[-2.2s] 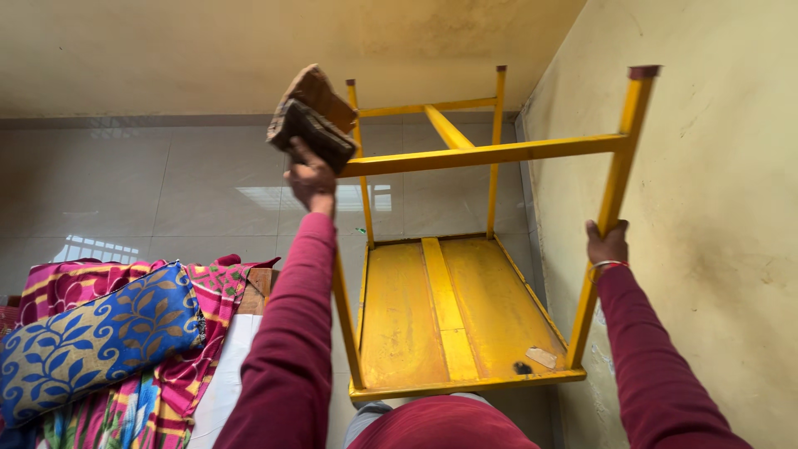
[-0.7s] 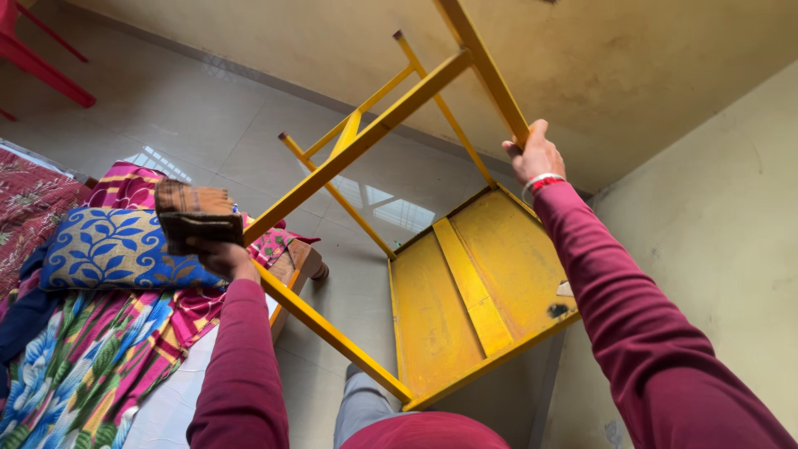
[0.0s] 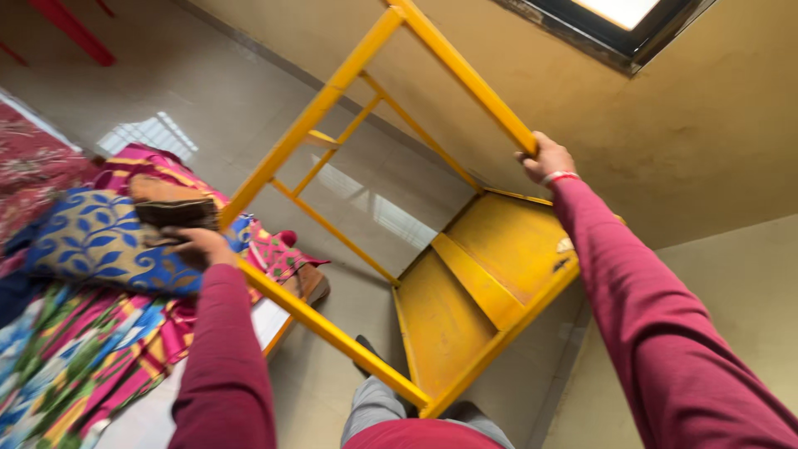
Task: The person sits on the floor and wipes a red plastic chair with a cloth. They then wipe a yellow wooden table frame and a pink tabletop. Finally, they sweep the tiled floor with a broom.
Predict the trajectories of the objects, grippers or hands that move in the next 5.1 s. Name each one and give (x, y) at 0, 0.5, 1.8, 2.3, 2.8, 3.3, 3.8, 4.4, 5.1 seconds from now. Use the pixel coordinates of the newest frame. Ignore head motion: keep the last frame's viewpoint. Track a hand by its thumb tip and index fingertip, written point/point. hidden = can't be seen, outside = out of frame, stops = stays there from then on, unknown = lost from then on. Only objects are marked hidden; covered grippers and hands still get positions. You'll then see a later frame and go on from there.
yellow-framed table with pink top: (443, 256) (435, 210) (405, 188) (412, 182) (423, 182) (423, 172) (437, 156) (436, 155) (395, 99)
brown checked cloth: (175, 210) (285, 279) (329, 252) (340, 230) (354, 214) (355, 212) (441, 202) (439, 212) (353, 124)
left hand: (161, 225)/(188, 244) (304, 292)/(288, 308) (336, 253)/(335, 268) (347, 230)/(344, 245) (359, 214)/(357, 228) (361, 211)/(358, 227) (444, 218)/(428, 210) (459, 223)/(440, 223) (384, 138)/(356, 149)
right hand: (517, 157)/(529, 144) (481, 110)/(488, 98) (432, 76)/(432, 65) (440, 81)/(442, 62) (449, 91)/(455, 69) (462, 134)/(462, 114) (486, 179)/(479, 149) (488, 172)/(482, 153) (422, 71)/(415, 57)

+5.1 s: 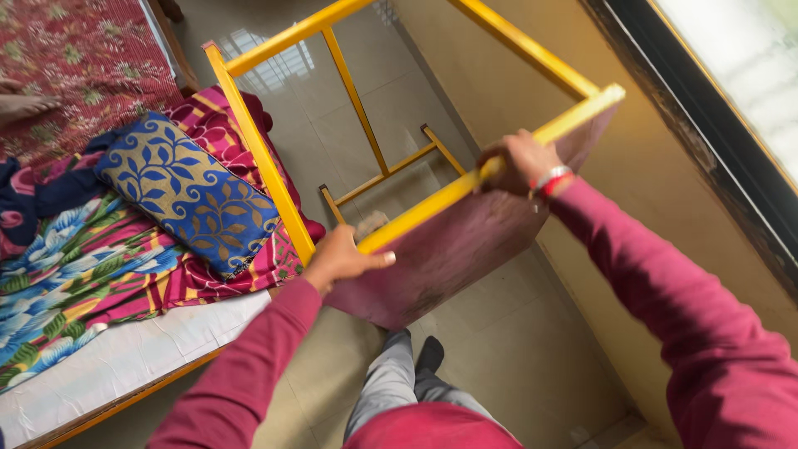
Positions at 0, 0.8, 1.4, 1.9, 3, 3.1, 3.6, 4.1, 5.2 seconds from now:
yellow-framed table with pink top: (430, 218) (354, 43) (341, 33) (335, 42) outside outside outside outside outside
brown checked cloth: (368, 227) outside (262, 151) (251, 181) (194, 74) (192, 70) (189, 67) (220, 113) (184, 57)
left hand: (391, 264)/(362, 251) outside (290, 147)/(262, 160) (264, 163)/(255, 180) (211, 63)/(218, 89) (207, 59)/(215, 85) (204, 56)/(216, 86) (235, 100)/(243, 124) (202, 50)/(214, 72)
right hand: (479, 200)/(482, 174) outside outside (471, 32)/(478, 53) outside outside outside outside/(447, 4) outside

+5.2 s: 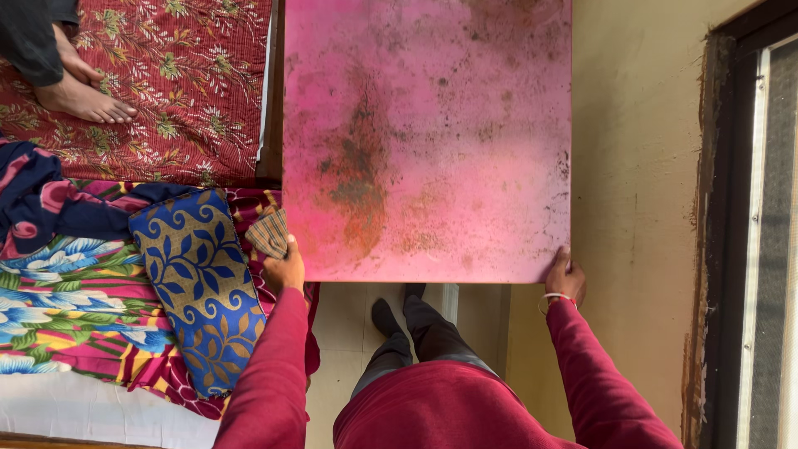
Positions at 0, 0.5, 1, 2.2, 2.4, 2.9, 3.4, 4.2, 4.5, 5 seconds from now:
yellow-framed table with pink top: (426, 118) (427, 109) (427, 110) (426, 82) (431, 79) (428, 82) (432, 72) (435, 47) (431, 42) (430, 31)
brown checked cloth: (268, 233) (268, 214) (269, 209) (271, 145) (281, 115) (277, 101) (280, 90) (273, 50) (270, 45) (262, 47)
left hand: (291, 238)/(292, 255) (291, 219)/(289, 238) (292, 214)/(290, 231) (292, 145)/(285, 154) (300, 125)/(295, 139) (304, 108)/(285, 126) (308, 95)/(290, 118) (301, 52)/(287, 79) (295, 47)/(283, 72) (288, 32)/(279, 57)
right hand: (564, 249)/(563, 266) (562, 232)/(559, 255) (562, 226)/(559, 251) (556, 143)/(560, 164) (544, 139)/(564, 155) (545, 122)/(560, 136) (549, 101)/(570, 120) (549, 71)/(575, 92) (544, 65)/(567, 89) (548, 56)/(570, 82)

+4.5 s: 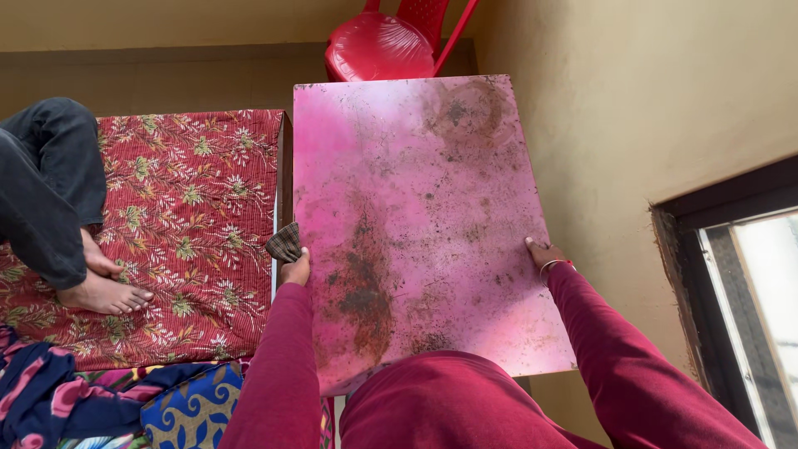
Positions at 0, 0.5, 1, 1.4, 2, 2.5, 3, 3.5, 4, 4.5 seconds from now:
yellow-framed table with pink top: (424, 224) (422, 216) (420, 218) (414, 214) (412, 214) (414, 216) (414, 209) (416, 183) (412, 162) (398, 157)
brown checked cloth: (284, 243) (278, 248) (278, 252) (277, 256) (272, 247) (273, 208) (273, 196) (268, 175) (278, 153) (274, 146)
left hand: (308, 244)/(296, 260) (302, 237)/(292, 249) (299, 247)/(289, 269) (296, 254)/(289, 274) (288, 236)/(285, 255) (291, 201)/(284, 226) (287, 191)/(282, 220) (285, 169)/(286, 196) (295, 138)/(290, 164) (293, 135)/(284, 164)
right hand: (524, 236)/(546, 246) (525, 228)/(548, 239) (521, 230)/(545, 243) (516, 236)/(538, 249) (517, 233)/(540, 239) (510, 194)/(521, 199) (507, 188)/(520, 200) (515, 159)/(527, 169) (500, 130)/(515, 140) (501, 132)/(518, 143)

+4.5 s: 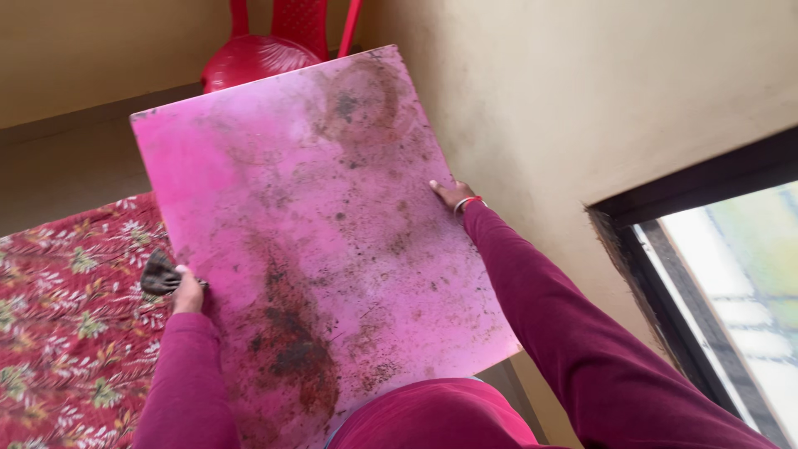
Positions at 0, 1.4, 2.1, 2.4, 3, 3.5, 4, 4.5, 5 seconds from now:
yellow-framed table with pink top: (322, 243) (314, 238) (313, 238) (312, 238) (318, 239) (335, 234) stops
brown checked cloth: (160, 274) (157, 274) (158, 276) (158, 274) (168, 280) (301, 304) (410, 390) (357, 397) (327, 415)
left hand: (180, 255)/(182, 286) (176, 263)/(178, 291) (177, 265)/(179, 292) (178, 264)/(179, 288) (191, 276)/(180, 303) (331, 328)/(303, 295) (405, 409)/(395, 395) (353, 405)/(345, 402) (229, 411)/(210, 406)
right hand: (432, 182)/(452, 182) (429, 181)/(453, 182) (429, 185)/(454, 182) (429, 183)/(452, 182) (430, 183)/(455, 179) (413, 245)/(432, 218) (417, 403)/(418, 385) (369, 417)/(363, 377) outside/(298, 429)

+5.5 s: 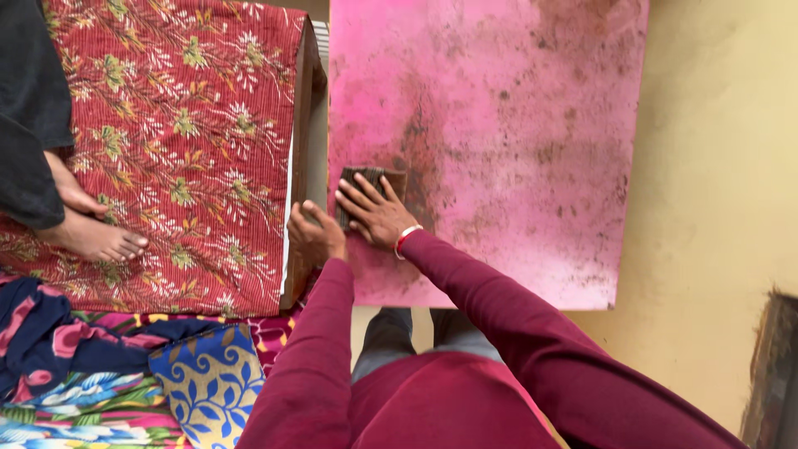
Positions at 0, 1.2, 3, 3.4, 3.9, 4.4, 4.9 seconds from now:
brown checked cloth: (370, 193) outside (641, 5) (475, 61) (580, 78) (402, 148) (543, 175)
left hand: (307, 202)/(295, 203) (334, 164)/(305, 174) (333, 164)/(314, 174) (335, 157)/(316, 172) stops
right hand: (352, 225)/(337, 193) outside (598, 7)/outside (448, 79)/(457, 57) (541, 88)/(570, 61) (379, 167)/(381, 130) (502, 175)/(533, 152)

